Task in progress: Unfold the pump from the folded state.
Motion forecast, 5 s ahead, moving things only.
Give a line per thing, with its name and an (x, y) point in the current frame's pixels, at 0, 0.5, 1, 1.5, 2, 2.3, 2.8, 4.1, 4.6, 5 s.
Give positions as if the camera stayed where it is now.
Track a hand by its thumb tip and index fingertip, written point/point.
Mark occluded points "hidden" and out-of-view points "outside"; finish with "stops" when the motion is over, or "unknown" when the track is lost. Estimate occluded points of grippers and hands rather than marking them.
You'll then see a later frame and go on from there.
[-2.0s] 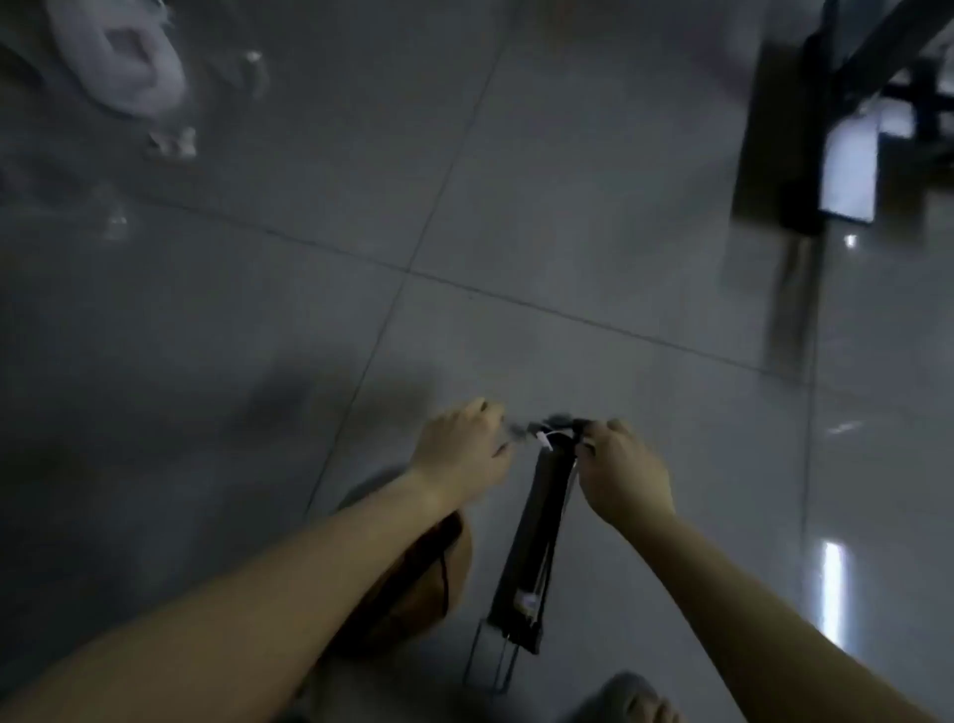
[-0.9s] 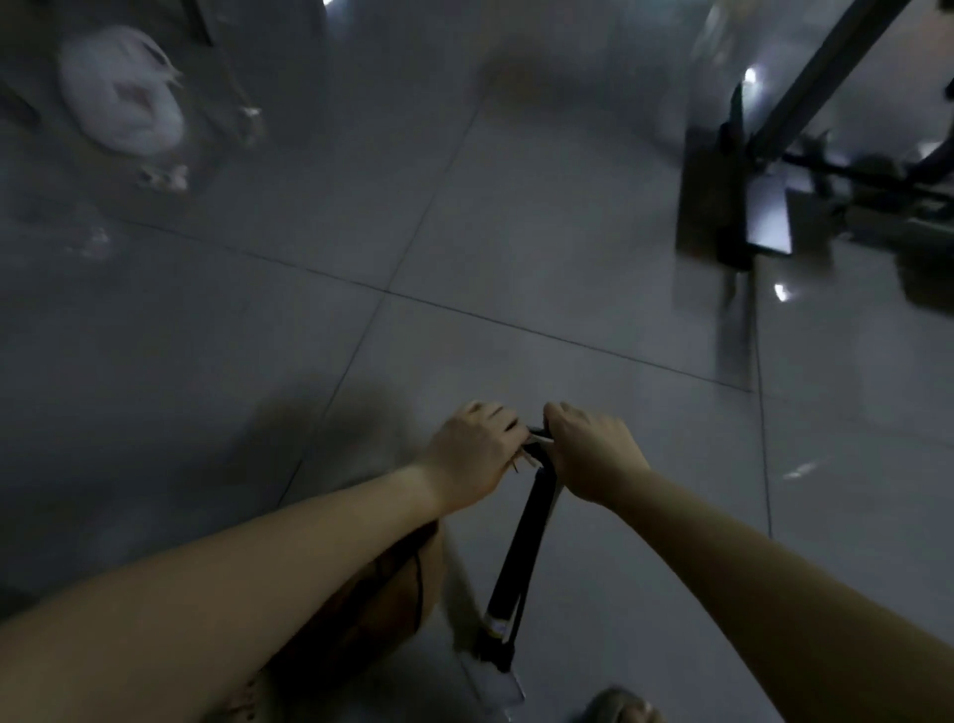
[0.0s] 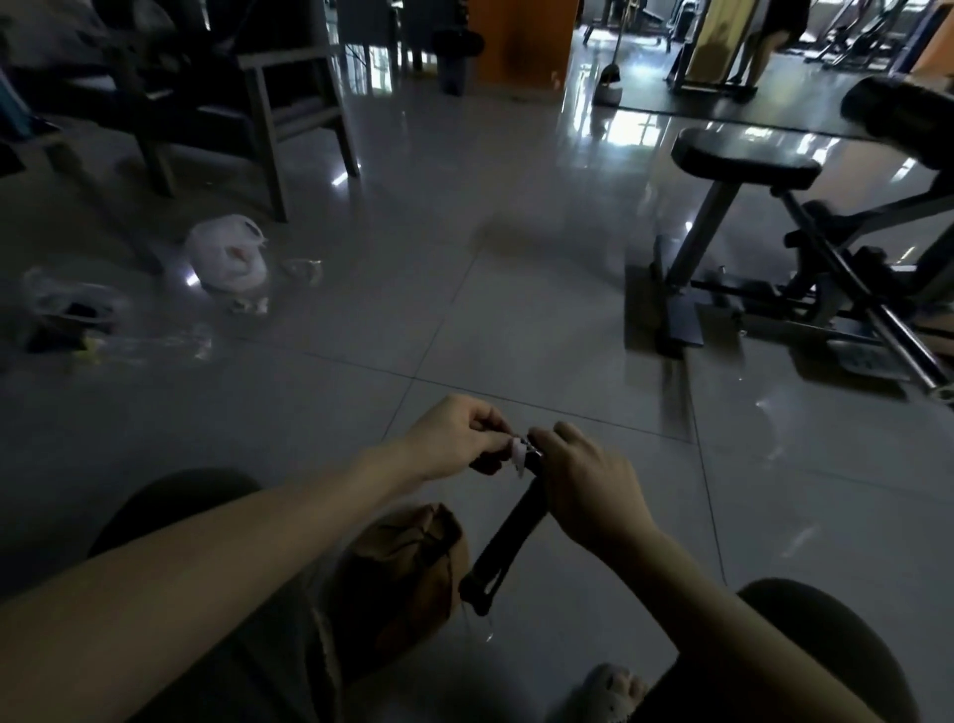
black hand air pump: (510, 534) (518, 566) (507, 483) (541, 537) (540, 471) (526, 489) (545, 487) (558, 542) (541, 519) (526, 507)
left hand: (508, 435)/(510, 437) (504, 476)/(509, 476) (547, 399)/(550, 401) (555, 404)/(557, 405) (577, 385)/(562, 404) (566, 389)/(548, 408) (547, 396)/(536, 426) (565, 511)/(582, 520) (554, 447)/(559, 462) (533, 439)/(528, 456)
right hand: (538, 468)/(535, 445) (513, 518)/(513, 493) (541, 432)/(539, 425) (568, 442)/(555, 437) (558, 413)/(560, 414) (557, 415)/(549, 417) (560, 428)/(560, 428) (564, 452)/(566, 460) (567, 447)/(590, 436) (531, 466)/(532, 477)

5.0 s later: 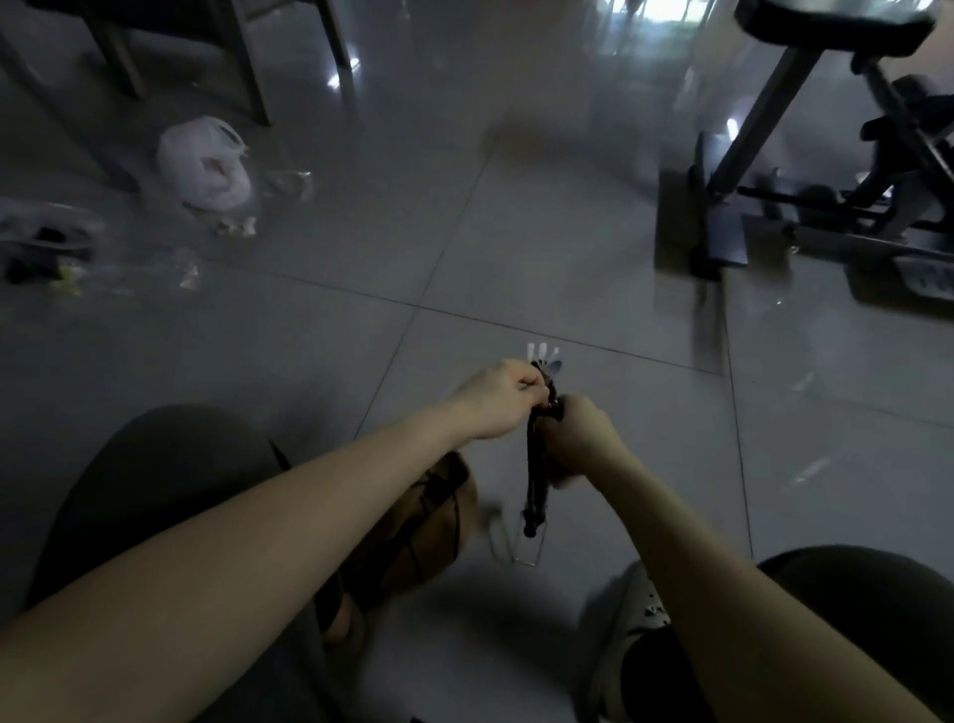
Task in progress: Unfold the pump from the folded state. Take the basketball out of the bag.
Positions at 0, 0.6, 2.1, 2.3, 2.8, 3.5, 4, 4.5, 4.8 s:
black hand air pump: (538, 462) (570, 454) (590, 456) stops
deflated brown basketball: (414, 529) (414, 529) (412, 501) (448, 469) (495, 348) (478, 289) (430, 261) (446, 312) (452, 323)
metal inflation needle: hidden (470, 433) hidden hidden (573, 265) (568, 262) (547, 300) (537, 296) hidden
left hand: (548, 389)/(541, 410) (468, 432)/(464, 440) (455, 496)/(456, 489) (456, 457)/(444, 448) (485, 300)/(453, 293) (513, 314)/(501, 199) (497, 296)/(516, 195) (513, 308)/(518, 234) (520, 305)/(519, 236)
right hand: (545, 418)/(546, 430) (520, 454)/(521, 431) (501, 481)/(503, 482) (518, 429)/(524, 444) (579, 277)/(558, 312) (572, 274)/(554, 292) (558, 303)/(554, 305) (547, 305)/(556, 330) (550, 271)/(550, 327)

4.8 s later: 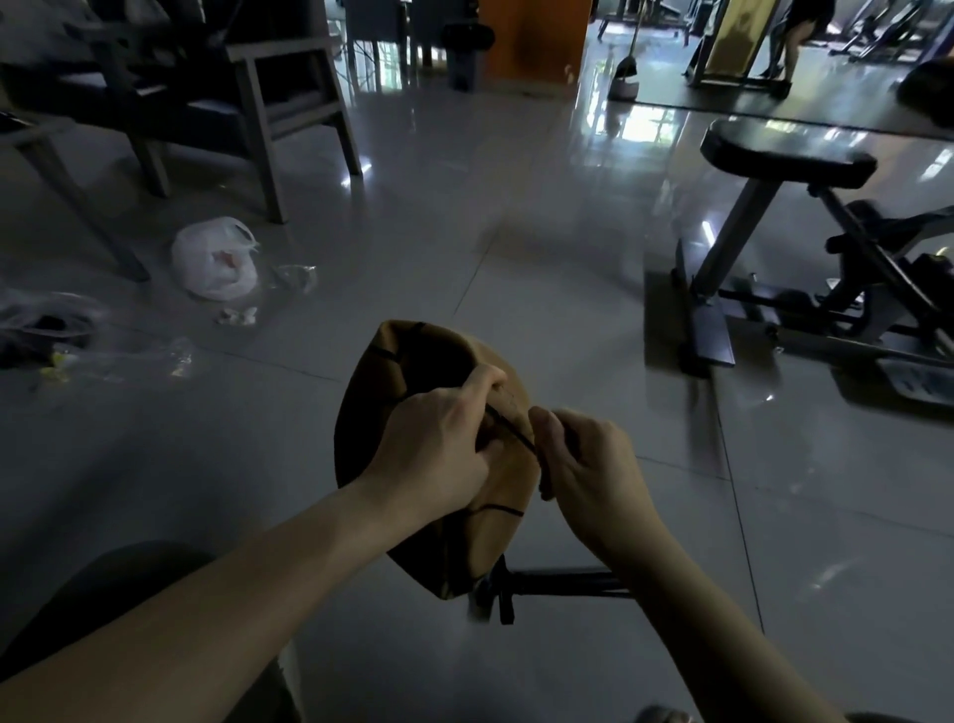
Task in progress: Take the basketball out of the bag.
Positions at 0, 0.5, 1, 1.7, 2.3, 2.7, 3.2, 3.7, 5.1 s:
deflated brown basketball: (435, 455) (490, 300) (498, 243) (566, 328) (548, 377) (529, 385) (486, 344) (478, 327) (515, 483)
metal inflation needle: hidden hidden hidden (644, 188) (617, 233) (619, 244) (621, 258) (607, 278) (560, 343)
left hand: (508, 432)/(507, 363) (547, 254)/(562, 149) (590, 215)/(579, 128) (628, 233)/(622, 161) (608, 280)/(602, 227) (596, 282)/(586, 231) (605, 269)/(614, 207) (600, 271)/(614, 226) (555, 380)/(561, 339)
right hand: (538, 405)/(539, 463) (603, 155)/(570, 226) (605, 176)/(609, 188) (684, 160)/(656, 175) (636, 210)/(616, 221) (616, 243)/(605, 264) (645, 232)/(622, 296) (621, 256)/(603, 319) (560, 382)/(555, 351)

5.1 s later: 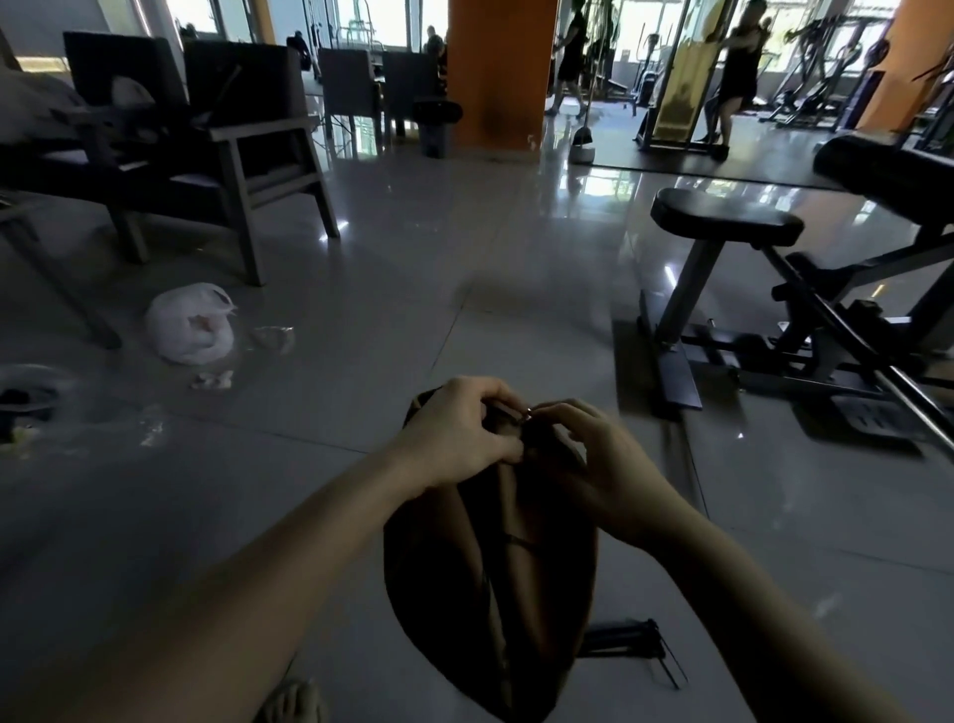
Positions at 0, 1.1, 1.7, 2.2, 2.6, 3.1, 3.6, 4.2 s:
deflated brown basketball: (492, 552) (570, 472) (561, 473) (551, 512) (548, 512) (552, 502) (565, 542) (515, 539)
metal inflation needle: (528, 413) (637, 363) (647, 379) (600, 397) (594, 397) (582, 405) (615, 421) (623, 470)
left hand: (524, 448)/(528, 408) (492, 403)/(470, 438) (483, 424)/(459, 455) (530, 493)/(520, 385) (514, 474)/(494, 457) (505, 491)/(496, 504) (503, 459)/(431, 444) (489, 451)/(455, 456)
right hand: (529, 450)/(523, 419) (644, 385)/(639, 380) (647, 404)/(643, 396) (604, 415)/(602, 406) (603, 412)/(597, 403) (599, 415)/(598, 407) (617, 436)/(613, 428) (556, 473)/(566, 466)

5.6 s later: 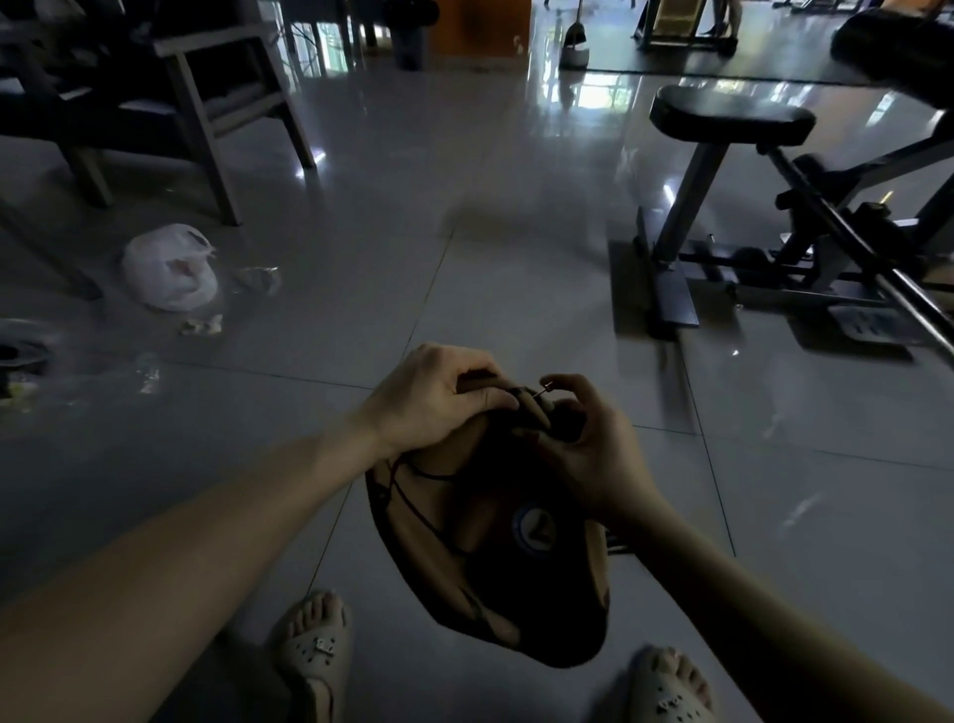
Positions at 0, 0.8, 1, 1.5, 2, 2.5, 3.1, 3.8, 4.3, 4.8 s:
deflated brown basketball: (492, 525) (500, 518) (505, 516) (506, 487) (479, 510) (498, 565) (503, 539) (490, 547) (493, 533) (492, 564)
metal inflation needle: (540, 391) (508, 373) (506, 372) (500, 370) hidden hidden hidden hidden hidden (553, 460)
left hand: (516, 393)/(510, 384) (514, 374)/(494, 379) (515, 368)/(481, 384) (523, 408)/(496, 364) (493, 448)/(515, 400) (507, 470)/(510, 450) (525, 472)/(530, 439) (516, 464)/(517, 431) (526, 461)/(509, 444) (544, 474)/(543, 457)
right hand: (518, 431)/(539, 382) (540, 425)/(547, 433) (547, 405)/(552, 435) (535, 427)/(546, 437) (517, 414)/(514, 413) (522, 436)/(521, 448) (516, 425)/(521, 455) (536, 434)/(523, 445) (556, 448)/(557, 453) (569, 451)/(560, 454)

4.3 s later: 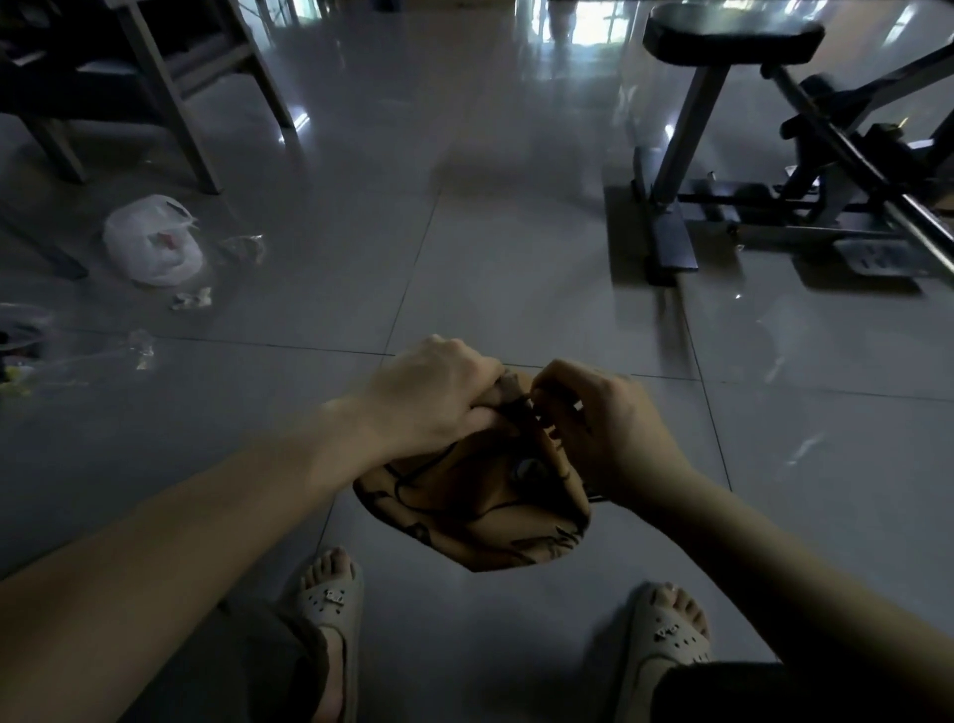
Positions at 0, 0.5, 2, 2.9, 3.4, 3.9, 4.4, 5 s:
deflated brown basketball: (477, 480) (477, 510) (421, 478) (411, 520) (395, 552) (389, 553) (389, 593) (399, 591)
metal inflation needle: hidden (535, 405) hidden (504, 440) (501, 460) (498, 480) (496, 499) hidden
left hand: (507, 408)/(491, 393) (526, 419)/(526, 403) (503, 402)/(488, 406) (502, 467)/(484, 438) (487, 488)/(467, 466) (472, 477)/(463, 476) (489, 528)/(472, 490) (496, 531)/(481, 490)
right hand: (537, 393)/(538, 398) (550, 395)/(542, 398) (508, 390)/(517, 436) (504, 448)/(520, 456) (505, 472)/(523, 502) (494, 485)/(492, 499) (511, 493)/(511, 495) (512, 494)/(521, 506)

